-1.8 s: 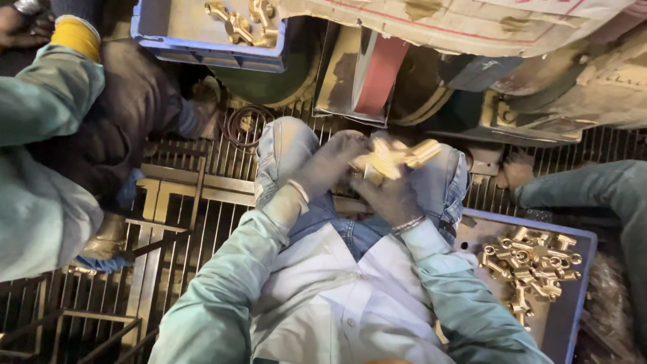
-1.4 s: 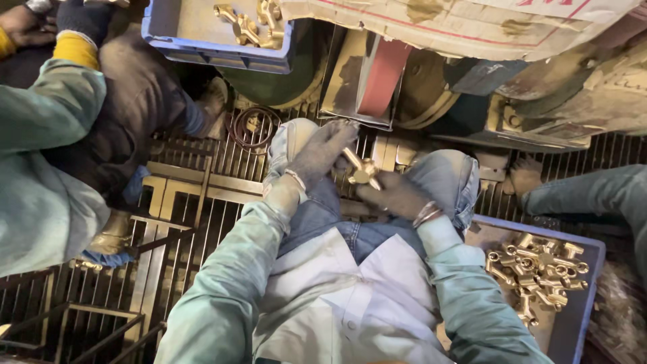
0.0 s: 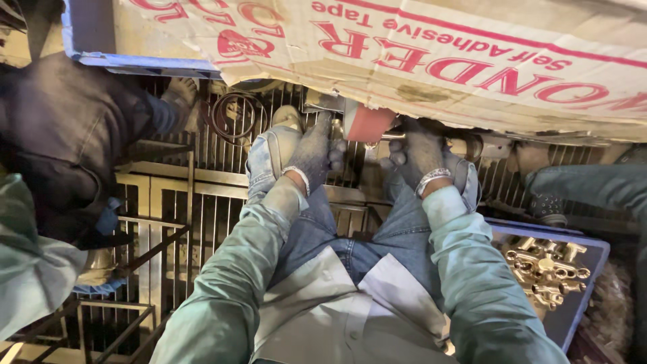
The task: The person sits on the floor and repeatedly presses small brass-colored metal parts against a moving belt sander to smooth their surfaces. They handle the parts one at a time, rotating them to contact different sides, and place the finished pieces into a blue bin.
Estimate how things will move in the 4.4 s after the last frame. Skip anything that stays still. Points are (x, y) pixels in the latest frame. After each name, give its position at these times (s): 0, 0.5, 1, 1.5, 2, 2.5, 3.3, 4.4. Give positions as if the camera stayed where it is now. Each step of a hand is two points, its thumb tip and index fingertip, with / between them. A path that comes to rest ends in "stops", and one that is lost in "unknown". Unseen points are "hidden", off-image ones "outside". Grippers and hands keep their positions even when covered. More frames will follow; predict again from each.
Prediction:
brass cross-shaped faucet body: (376, 135) (374, 143) (365, 158) (343, 138) (340, 136) (336, 129) (342, 160) (369, 147)
left hand: (324, 113)/(337, 126) (333, 118)/(342, 130) (327, 161)/(321, 130) (310, 138)/(309, 132) (305, 131)/(303, 121) (302, 114)/(306, 122) (300, 138)/(311, 136) (361, 148)/(359, 151)
right hand: (398, 127)/(393, 122) (415, 123)/(398, 131) (419, 154)/(396, 152) (381, 112)/(358, 127) (378, 120)/(358, 128) (379, 121)/(366, 128) (366, 193)/(384, 154) (371, 147)/(371, 135)

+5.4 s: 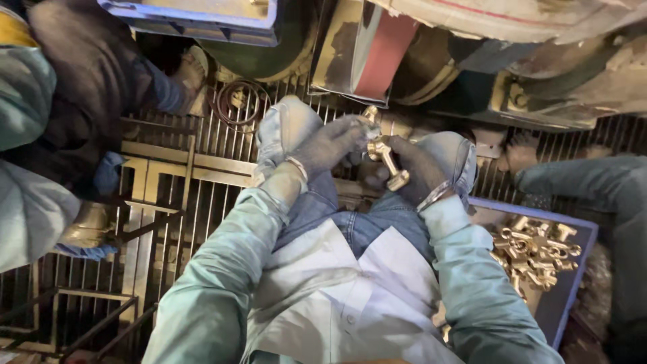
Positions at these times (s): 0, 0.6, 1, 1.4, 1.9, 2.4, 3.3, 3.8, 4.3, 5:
brass cross-shaped faucet body: (378, 148) (373, 120) (368, 113) (364, 115) (362, 114) (356, 113) (339, 134) outside stops
left hand: (360, 126)/(367, 128) (338, 94)/(346, 109) (335, 82)/(342, 99) (334, 82)/(339, 98) (331, 85)/(336, 98) (325, 86)/(331, 101) (304, 104)/(309, 90) (265, 24)/(283, 46) (347, 133)/(349, 136) (354, 135)/(356, 139)
right hand: (397, 138)/(376, 142) (402, 118)/(395, 118) (392, 104)/(389, 108) (386, 104)/(384, 113) (385, 103)/(384, 113) (381, 104)/(381, 110) (365, 173)/(372, 147) (370, 156)/(369, 144) (475, 185)/(490, 174) (526, 259)/(556, 262)

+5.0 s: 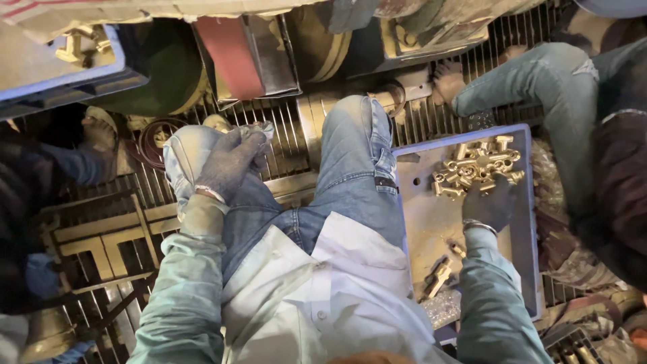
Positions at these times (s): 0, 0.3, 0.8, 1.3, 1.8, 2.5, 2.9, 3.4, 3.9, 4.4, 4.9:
brass cross-shaped faucet body: (487, 184) (533, 173) (390, 142) (276, 153) (293, 111) (301, 170) (278, 115) (274, 101) stops
left hand: (260, 135)/(266, 137) (255, 129)/(260, 138) (263, 137)/(266, 144) (225, 136)/(244, 148) (248, 113)/(262, 118) (279, 133)/(281, 141) (229, 110)/(246, 115) (218, 95)/(242, 107) (230, 98)/(252, 105) (248, 93)/(269, 95) (256, 82)/(276, 81)
right hand: (475, 179)/(500, 171) (529, 168)/(535, 164) (422, 109)/(378, 115) (318, 143)/(300, 139) (333, 82)/(316, 82) (291, 127)/(282, 126) (324, 98)/(302, 107) (311, 88)/(298, 90) (307, 98)/(305, 95) (291, 108)/(298, 100) (275, 99)/(290, 93)

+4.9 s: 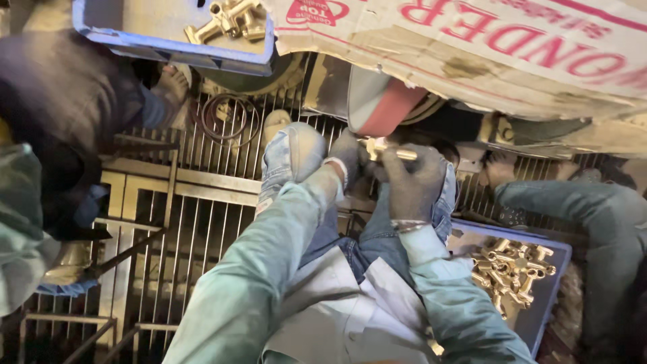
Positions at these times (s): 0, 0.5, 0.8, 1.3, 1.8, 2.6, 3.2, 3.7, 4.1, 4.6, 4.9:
brass cross-shaped faucet body: (376, 147) (346, 149) (346, 138) (341, 139) (364, 159) (372, 145) (365, 139) (374, 144) (380, 170) (346, 138) (344, 136)
left hand: (360, 115)/(377, 122) (312, 139)/(316, 145) (312, 128)/(315, 133) (338, 142)/(322, 133) (321, 142)/(330, 150) (331, 118)/(338, 128) (324, 116)/(341, 136) (337, 119)/(344, 125) (337, 171)/(334, 136) (313, 132)/(312, 134) (312, 128)/(312, 123)
right hand: (391, 150)/(404, 149) (390, 152)/(379, 146) (386, 137)/(372, 135) (338, 158)/(346, 158) (395, 170)/(391, 158) (406, 143)/(396, 143) (394, 131)/(391, 133) (410, 132)/(398, 135) (429, 173)/(414, 162) (385, 122)/(362, 134) (381, 126)/(364, 132)

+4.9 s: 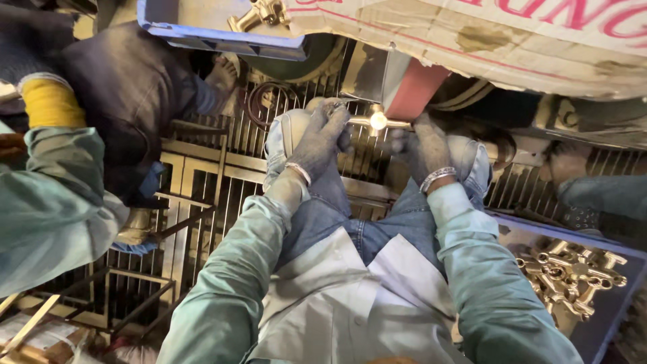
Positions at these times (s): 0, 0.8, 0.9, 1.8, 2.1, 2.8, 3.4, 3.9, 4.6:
brass cross-shaped faucet body: (378, 120) (374, 112) (374, 115) (393, 193) (420, 139) (408, 131) (406, 123) (415, 131) (379, 122)
left hand: (344, 112)/(345, 107) (342, 89)/(348, 111) (341, 94)/(346, 109) (359, 140)/(366, 155) (371, 112)/(379, 125) (369, 101)/(380, 111) (366, 95)/(377, 118) (379, 116)/(377, 108) (344, 116)/(343, 112)
right hand: (418, 110)/(401, 117) (414, 113)/(405, 117) (416, 114)/(403, 119) (398, 207)/(397, 209) (470, 138)/(448, 135) (450, 127)/(441, 128) (432, 115)/(428, 115) (460, 127)/(442, 127) (425, 104)/(398, 117)

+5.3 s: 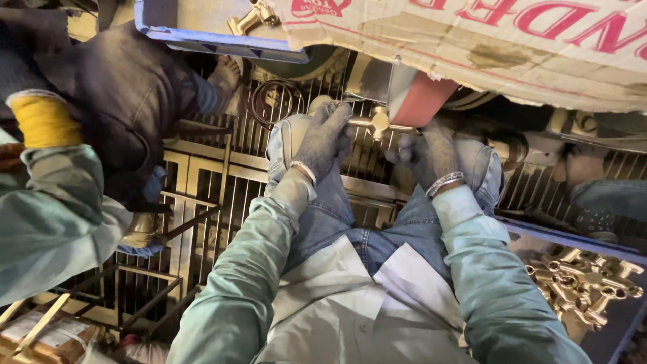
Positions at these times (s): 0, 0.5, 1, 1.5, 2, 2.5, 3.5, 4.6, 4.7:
brass cross-shaped faucet body: (379, 122) (380, 121) (430, 190) (419, 145) (410, 142) (414, 135) (405, 138) (395, 135) (393, 134)
left hand: (348, 109)/(346, 112) (347, 103)/(348, 106) (374, 197)/(374, 163) (409, 158)/(407, 152) (405, 139)/(402, 136) (408, 132)/(404, 130) (370, 109)/(377, 126) (360, 109)/(367, 122) (357, 110)/(366, 122)
right hand: (421, 115)/(409, 122) (430, 112)/(409, 124) (408, 208)/(427, 178) (416, 158)/(425, 129) (420, 132)/(414, 129) (419, 105)/(399, 113) (435, 134)/(430, 140) (423, 130)/(421, 130) (423, 131)/(423, 132)

